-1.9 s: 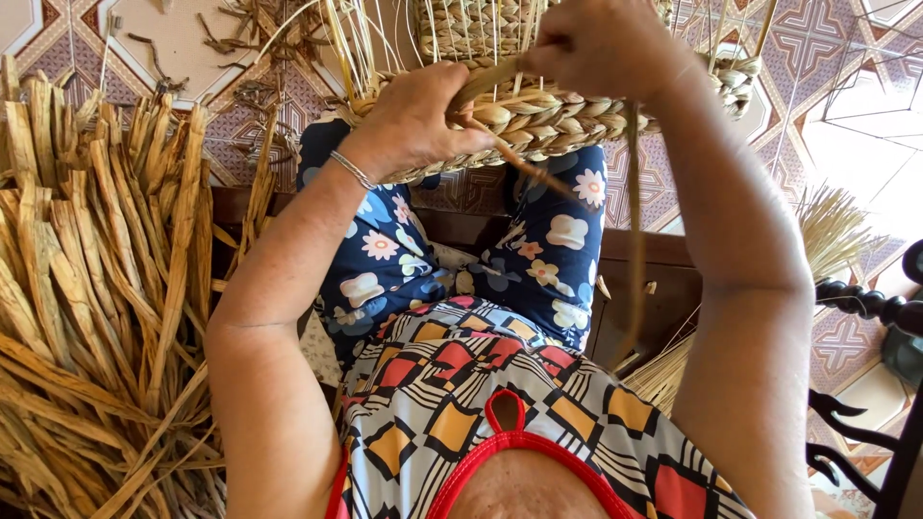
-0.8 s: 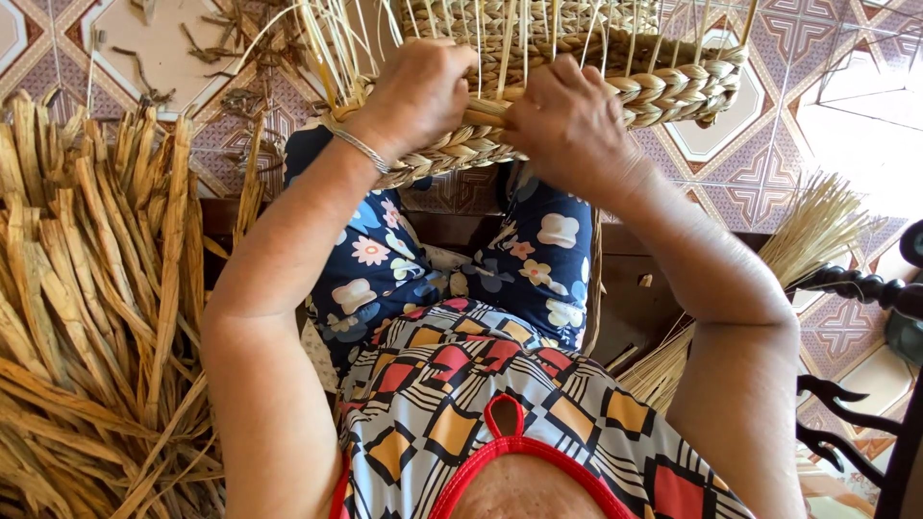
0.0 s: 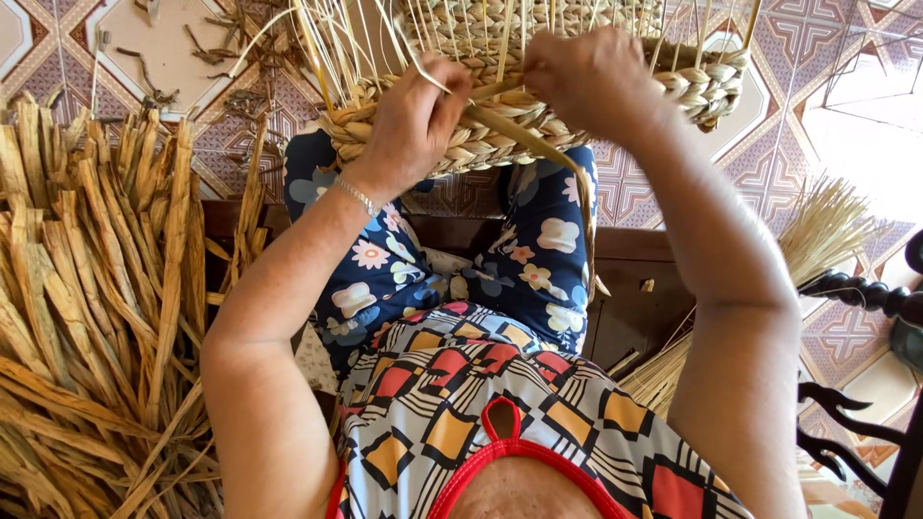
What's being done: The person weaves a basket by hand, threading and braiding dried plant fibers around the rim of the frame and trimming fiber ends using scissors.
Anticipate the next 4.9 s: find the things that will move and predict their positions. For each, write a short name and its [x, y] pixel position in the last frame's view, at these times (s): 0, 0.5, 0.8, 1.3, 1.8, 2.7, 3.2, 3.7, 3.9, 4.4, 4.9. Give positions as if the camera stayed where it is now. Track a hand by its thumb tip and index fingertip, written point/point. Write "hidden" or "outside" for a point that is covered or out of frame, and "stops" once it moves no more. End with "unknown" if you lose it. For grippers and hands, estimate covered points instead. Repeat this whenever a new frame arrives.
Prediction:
woven basket: [531, 72] [517, 76] [477, 60] [456, 55] [515, 71] stops
black scissors: hidden hidden hidden hidden hidden hidden [746, 300] [769, 301] [720, 257] [601, 170] [588, 176]
long dried fiber strand: hidden hidden hidden hidden [343, 174] [429, 156] [475, 163] [513, 165] [523, 176] [554, 182] [545, 182]
left hand: [470, 95]/[469, 90] [463, 74]/[459, 57] [445, 81]/[426, 17] [166, 219]/[159, 210] [326, 198]/[305, 189] [428, 73]/[439, 75] [493, 94]/[488, 82] [526, 88]/[528, 87] [527, 92]/[531, 94] [539, 98]/[547, 106] [541, 96]/[548, 100]
right hand: [520, 75]/[540, 79] [510, 88]/[534, 91] [504, 96]/[536, 101] [526, 99]/[535, 103] [415, 153]/[409, 114] unknown

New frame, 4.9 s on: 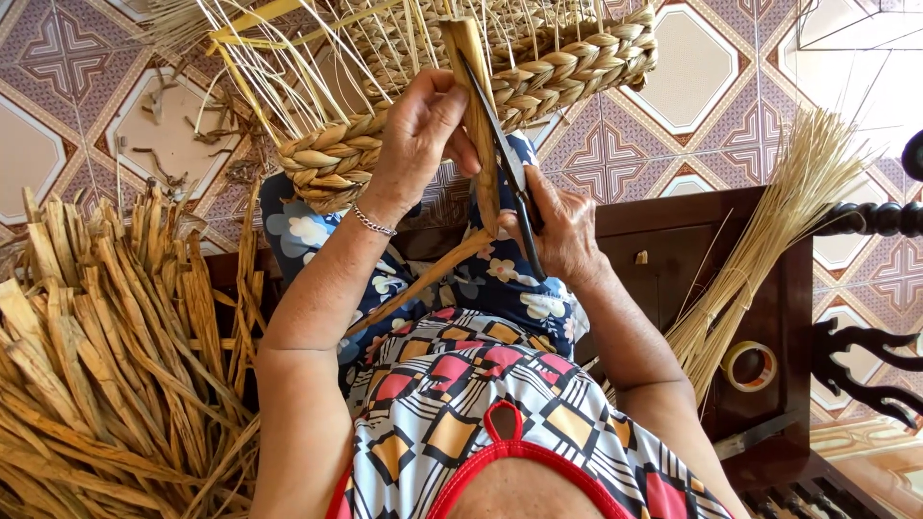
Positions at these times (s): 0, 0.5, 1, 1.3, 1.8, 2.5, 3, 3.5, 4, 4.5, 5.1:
black scissors: [509, 166] [527, 164] [661, 194] [664, 280] [639, 255] stops
long dried fiber strand: [486, 180] [487, 193] [429, 171] [421, 173] [392, 172] [361, 136] [395, 168] [366, 147] [358, 147] [403, 175] [422, 165]
left hand: [459, 98]/[469, 100] [486, 127]/[487, 134] [437, 80]/[448, 92] [452, 92]/[464, 87] [449, 129]/[459, 68] [348, 119]/[338, 112] [387, 212]/[377, 216] [346, 142]/[342, 131] [360, 163]/[342, 155] [393, 201]/[385, 199] [439, 197]/[406, 130]
right hand: [496, 215]/[523, 164] [513, 208]/[527, 163] [645, 207]/[665, 201] [654, 290]/[687, 279] [656, 216]/[679, 200] [471, 146]/[462, 127] [462, 113]/[460, 114] [465, 159]/[455, 166] [430, 163]/[426, 145] [436, 151]/[426, 141] [415, 143]/[424, 122]

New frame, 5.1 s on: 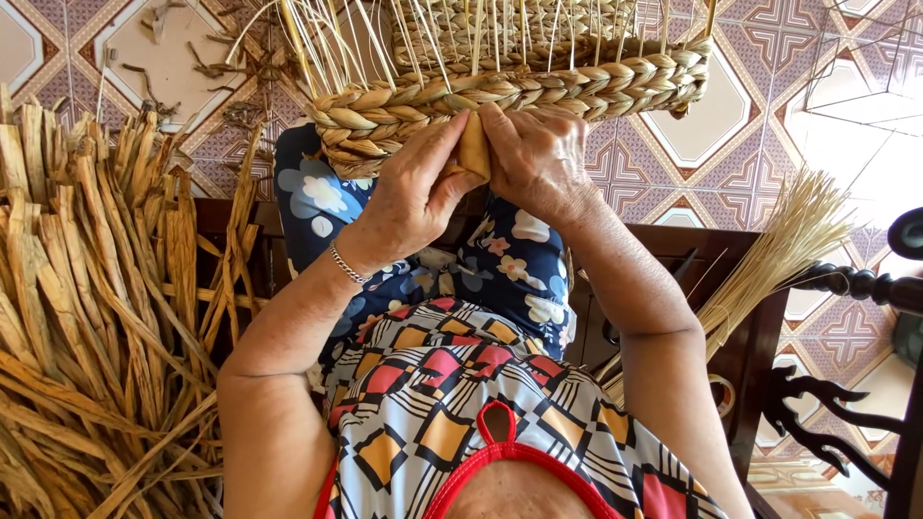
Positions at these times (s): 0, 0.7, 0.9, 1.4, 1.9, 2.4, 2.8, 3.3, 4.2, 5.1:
long dried fiber strand: [473, 147] [452, 116] [447, 101] [538, 116] [726, 151] [557, 52] [570, 108] [485, 91] [507, 62] [642, 126]
left hand: [484, 183]/[469, 108] [447, 132]/[462, 102] [435, 129]/[445, 76] [450, 181]/[453, 188] [418, 139]/[422, 135] [445, 79]/[440, 83] [452, 108]/[441, 93] [448, 60]/[435, 4] [495, 117]/[466, 106] [471, 50]/[455, 3]
right hand: [468, 123]/[482, 104] [500, 121]/[498, 96] [551, 102]/[562, 41] [685, 11]/[669, 8] outside/[753, 4] [566, 45]/[565, 50] [471, 88]/[495, 89] [490, 102]/[508, 79] [543, 26]/[552, 27] [524, 82]/[539, 80]

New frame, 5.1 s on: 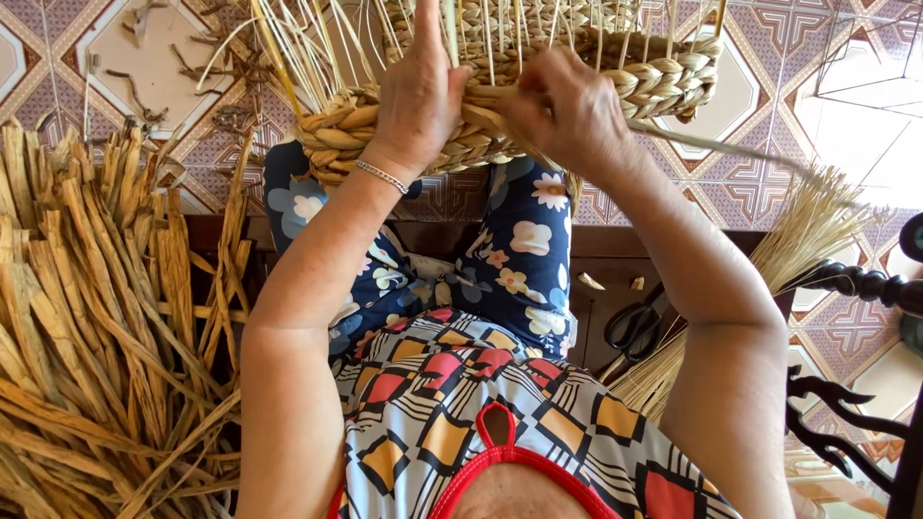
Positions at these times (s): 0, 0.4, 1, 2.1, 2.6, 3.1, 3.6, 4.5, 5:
long dried fiber strand: [635, 130] [514, 125] [502, 116] [527, 60] [609, 58] [699, 143] [598, 85] [730, 149] [730, 149]
left hand: [461, 58]/[442, 13] [475, 63]/[480, 71] [462, 68]/[444, 3] [525, 115]/[499, 98] [490, 84]/[481, 83] [493, 48]/outside [494, 101]/[517, 69] [522, 60]/[496, 91] [511, 52]/[503, 47]
right hand: [515, 89]/[530, 87] [535, 127]/[539, 108] [504, 105]/[518, 49] [542, 44]/[576, 50] [513, 71]/[553, 56] [551, 86]/[568, 74] [602, 41]/[609, 52] [512, 21]/[516, 12] [588, 39]/[593, 56]

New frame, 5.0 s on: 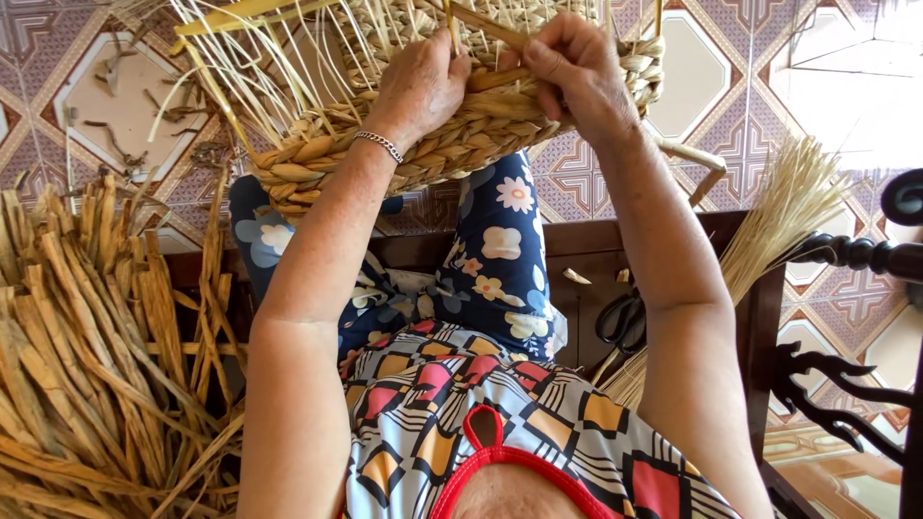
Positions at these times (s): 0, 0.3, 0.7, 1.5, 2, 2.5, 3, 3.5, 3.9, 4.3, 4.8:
long dried fiber strand: [671, 147] [671, 147] [671, 147] [602, 145] [732, 169] [775, 119] [743, 44] [693, 86] [688, 151] [574, 88] [640, 159]
left hand: [466, 60]/[458, 55] [463, 67]/[452, 67] [455, 66]/[448, 75] [480, 53]/[465, 56] [468, 104]/[486, 83] [491, 86]/[488, 83] [518, 116]/[491, 103] [478, 97]/[475, 103] [478, 60]/[481, 46] [491, 72]/[507, 65] [537, 87]/[513, 93]
right hand: [533, 41]/[541, 57] [497, 65]/[507, 63] [599, 39]/[582, 77] [583, 139]/[598, 132] [594, 83]/[602, 75] [581, 107]/[611, 103] [562, 52]/[597, 39] [496, 77]/[537, 61] [530, 94]/[552, 84] [573, 97]/[583, 98] [563, 45]/[593, 55]

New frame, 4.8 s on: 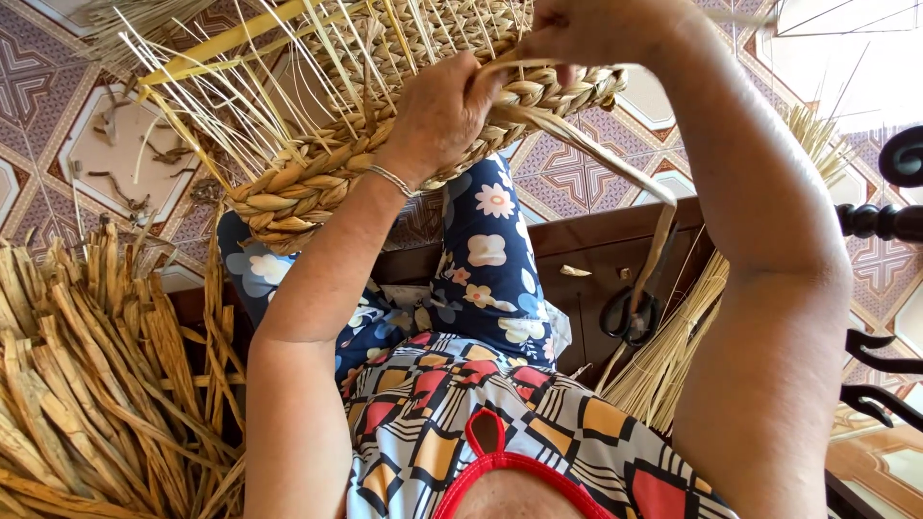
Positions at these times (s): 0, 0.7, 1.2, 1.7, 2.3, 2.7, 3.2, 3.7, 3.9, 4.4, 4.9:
long dried fiber strand: [598, 151] [604, 168] [711, 88] [541, 57] [641, 33] [516, 99] [539, 82] [591, 125] [594, 117] [579, 110] [568, 107]
left hand: [501, 88]/[480, 96] [468, 65]/[455, 56] [479, 66]/[491, 70] [520, 101]/[493, 103] [476, 97]/[484, 111] [486, 58]/[471, 40] [494, 73]/[502, 84] [533, 103]/[509, 99] [532, 79]/[508, 89] [515, 82]/[504, 77] [435, 60]/[424, 32]
right hand: [521, 43]/[553, 48] [526, 71]/[544, 64] [575, 106]/[581, 102] [558, 47]/[583, 36] [489, 75]/[534, 34] [530, 83]/[554, 78] [571, 75]/[590, 74] [542, 43]/[567, 42] [576, 37]/[576, 56] [545, 57]/[591, 51] [583, 56]/[611, 58]

